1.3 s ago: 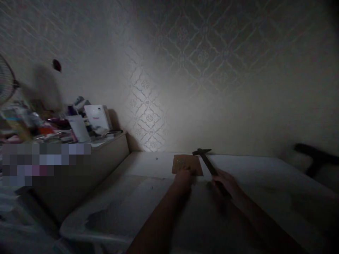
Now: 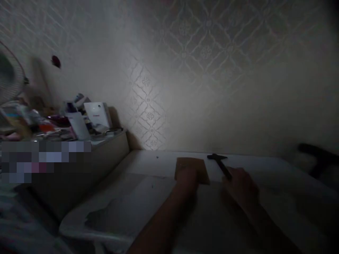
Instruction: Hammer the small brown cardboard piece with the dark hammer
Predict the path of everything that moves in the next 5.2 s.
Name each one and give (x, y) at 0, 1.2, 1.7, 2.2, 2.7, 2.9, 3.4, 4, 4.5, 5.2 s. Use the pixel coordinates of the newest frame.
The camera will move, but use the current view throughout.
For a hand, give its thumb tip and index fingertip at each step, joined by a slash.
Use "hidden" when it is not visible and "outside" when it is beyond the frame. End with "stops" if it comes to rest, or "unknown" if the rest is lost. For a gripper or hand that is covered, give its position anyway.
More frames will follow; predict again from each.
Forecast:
dark hammer: (227, 174) (228, 175) (228, 175) (228, 175) (228, 175) (228, 175) (228, 175) (228, 175) (225, 174) (203, 169)
small brown cardboard piece: hidden (190, 170) (190, 169) (193, 169) (193, 169) (193, 169) (193, 170) (193, 169) (191, 168) (185, 163)
right hand: (225, 177)/(223, 171) (202, 182)/(199, 173) (201, 182)/(198, 173) (201, 182)/(198, 172) (201, 182)/(198, 173) (201, 182)/(199, 173) (201, 182)/(199, 172) (227, 180)/(231, 168) (220, 179)/(218, 178) (210, 185)/(202, 169)

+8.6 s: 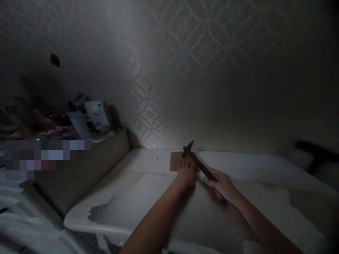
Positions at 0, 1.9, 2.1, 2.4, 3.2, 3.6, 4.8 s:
dark hammer: (201, 167) (202, 166) (201, 167) (202, 167) (201, 167) (217, 168) (220, 169)
left hand: (194, 175)/(194, 165) (194, 174)/(194, 165) (194, 174)/(195, 165) (194, 174)/(195, 164) (193, 174)/(195, 165) (195, 174)/(195, 169) (158, 161)/(160, 160)
right hand: (207, 181)/(200, 167) (209, 183)/(200, 167) (209, 183)/(200, 167) (208, 183)/(201, 167) (208, 183)/(201, 167) (215, 173)/(216, 175) (223, 174)/(223, 169)

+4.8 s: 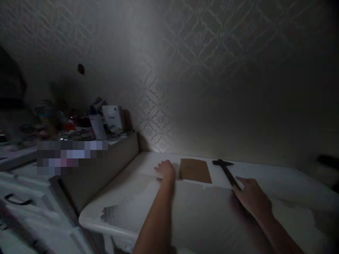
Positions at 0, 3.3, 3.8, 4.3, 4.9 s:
dark hammer: (231, 179) (230, 180) (229, 176) (222, 176) (215, 176)
left hand: (166, 165)/(168, 165) (194, 173)/(194, 171) (192, 172)/(193, 171) (192, 175)/(191, 169) (191, 177)/(181, 163)
right hand: (235, 184)/(235, 180) (232, 188)/(236, 175) (226, 184)/(228, 188) unknown

